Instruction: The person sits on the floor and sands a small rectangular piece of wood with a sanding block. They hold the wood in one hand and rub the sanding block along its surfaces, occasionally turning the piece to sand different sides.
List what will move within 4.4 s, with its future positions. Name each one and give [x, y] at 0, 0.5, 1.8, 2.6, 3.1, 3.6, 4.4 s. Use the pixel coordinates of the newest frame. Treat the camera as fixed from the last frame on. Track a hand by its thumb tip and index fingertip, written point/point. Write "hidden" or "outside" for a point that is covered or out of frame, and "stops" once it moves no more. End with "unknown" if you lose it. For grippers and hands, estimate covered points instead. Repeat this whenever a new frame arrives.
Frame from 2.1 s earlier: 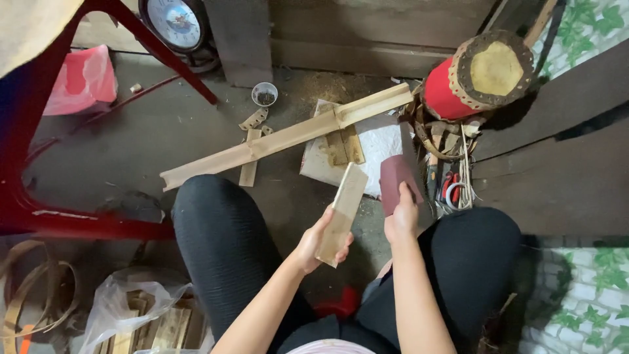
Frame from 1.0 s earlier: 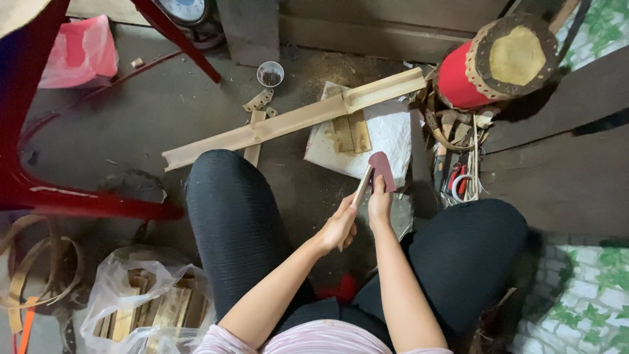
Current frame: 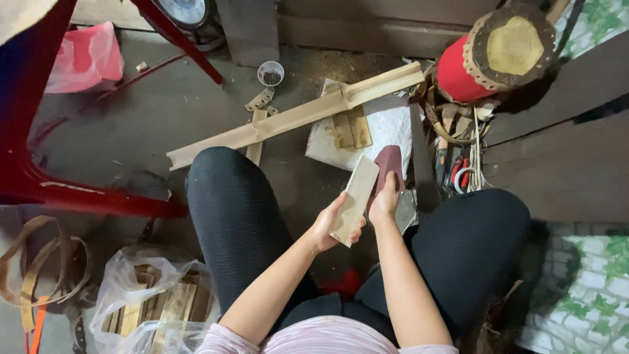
small flat pale bamboo slat: [354, 201] [353, 208] [345, 202] [347, 191] [336, 188] [359, 199] [349, 198]
left hand: [346, 191]/[363, 207] [349, 199]/[363, 206] [351, 217]/[349, 198] [350, 203]/[349, 189] [344, 193]/[335, 183] [359, 211]/[358, 195] [340, 191]/[353, 188]

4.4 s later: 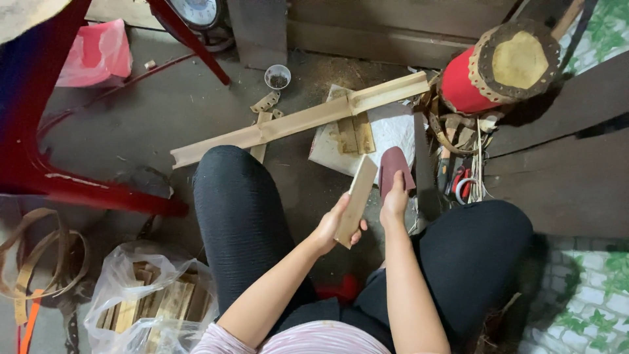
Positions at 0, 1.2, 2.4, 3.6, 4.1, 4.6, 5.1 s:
small flat pale bamboo slat: [356, 202] [364, 202] [351, 194] [362, 205] [363, 207] [367, 214] [360, 201]
folded maroon sandpaper: [395, 170] [391, 170] [384, 184] [393, 178] [395, 175] [407, 170] [390, 180]
left hand: [347, 194]/[360, 192] [360, 208]/[367, 203] [338, 189]/[362, 202] [354, 199]/[365, 194] [359, 202]/[368, 196] [367, 223]/[367, 217] [364, 218]/[362, 198]
right hand: [398, 174]/[402, 176] [389, 173]/[390, 173] [383, 180]/[384, 186] [402, 176]/[393, 174] [399, 178]/[395, 175] [416, 167]/[417, 171] [403, 173]/[395, 176]

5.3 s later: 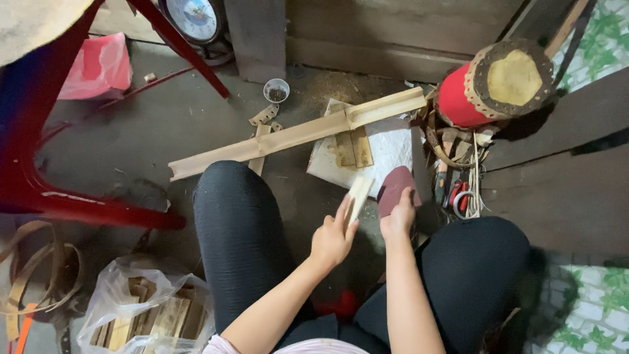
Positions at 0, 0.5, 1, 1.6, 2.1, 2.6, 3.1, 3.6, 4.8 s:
small flat pale bamboo slat: [353, 205] [348, 198] [340, 186] [345, 189] [340, 188] [353, 194] [349, 191] [344, 212] [347, 219]
folded maroon sandpaper: [396, 189] [372, 206] [365, 206] [357, 205] [373, 194] [368, 196] [364, 199] [382, 182] [368, 189]
left hand: [355, 222]/[347, 197] [355, 214]/[324, 186] [351, 211]/[318, 183] [351, 218]/[323, 184] [347, 216]/[319, 185] [358, 222]/[332, 187] [361, 211]/[337, 173] [343, 193]/[337, 183] [353, 201]/[351, 188]
right hand: [411, 185]/[404, 189] [363, 177]/[367, 195] [363, 195]/[363, 186] [351, 198]/[350, 203] [377, 185]/[379, 188] [364, 187]/[363, 194] [353, 196]/[357, 197] [382, 189]/[412, 175] [364, 188]/[366, 175]

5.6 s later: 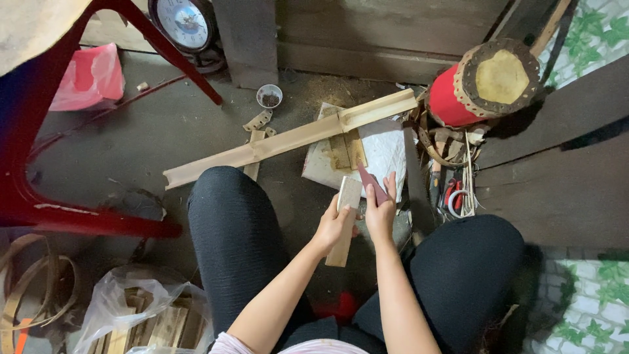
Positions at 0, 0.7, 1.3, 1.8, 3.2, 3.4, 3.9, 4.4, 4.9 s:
left hand: [348, 206]/[347, 192] [348, 207]/[347, 193] [349, 208]/[346, 193] [354, 212]/[355, 194] [352, 211]/[352, 194] [352, 209]/[352, 194] [350, 219]/[353, 200] [353, 209]/[354, 193] [351, 220]/[356, 201]
right hand: [368, 187]/[393, 174] [363, 187]/[380, 186] [364, 188]/[379, 190] [368, 193]/[380, 192] [380, 183]/[382, 194] [370, 197]/[375, 195] [371, 195]/[370, 196] [373, 188]/[379, 181] [366, 184]/[367, 176]

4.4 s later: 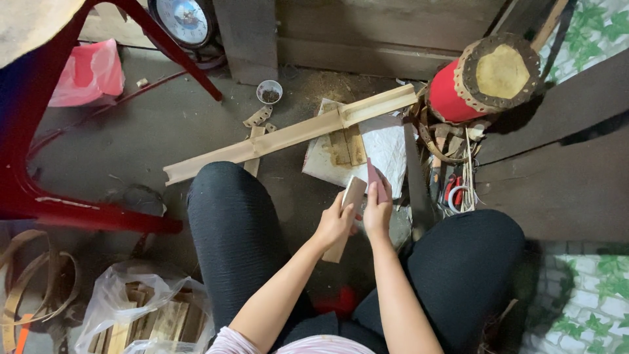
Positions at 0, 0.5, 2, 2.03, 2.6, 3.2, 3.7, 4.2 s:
folded maroon sandpaper: [376, 183] [367, 185] [369, 178] [373, 179] [366, 187] [364, 184] [405, 182] [371, 176]
left hand: [352, 205]/[353, 189] [350, 216]/[355, 197] [354, 210]/[359, 193] [354, 209]/[358, 192] [356, 215]/[359, 203] [355, 217]/[358, 205] [355, 201]/[359, 191] [367, 211]/[368, 200]
right hand: [372, 183]/[378, 177] [365, 179]/[366, 172] [357, 183]/[365, 165] [363, 180]/[372, 165] [359, 189]/[366, 172] [367, 183]/[355, 173] [419, 175]/[411, 179] [369, 180]/[367, 161]

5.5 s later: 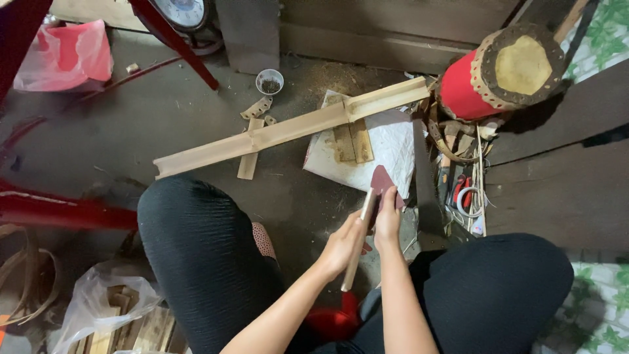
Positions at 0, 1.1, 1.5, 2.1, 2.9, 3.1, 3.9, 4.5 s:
small flat pale bamboo slat: [360, 238] [364, 220] [361, 216] [355, 216] [357, 215] [363, 214] [349, 212] [355, 215]
folded maroon sandpaper: [384, 187] [383, 185] [383, 183] [383, 184] [380, 188] [381, 185] [375, 199] [378, 196]
left hand: [358, 218]/[367, 211] [370, 231]/[367, 212] [368, 227]/[363, 208] [367, 223]/[360, 204] [366, 225]/[361, 207] [372, 229]/[368, 209] [358, 221]/[353, 207] [366, 227]/[362, 213]
right hand: [392, 179]/[380, 193] [391, 188]/[381, 194] [399, 185]/[390, 188] [401, 184]/[394, 187] [391, 188]/[384, 191] [391, 192]/[380, 197] [388, 196]/[376, 197] [392, 200]/[379, 198]

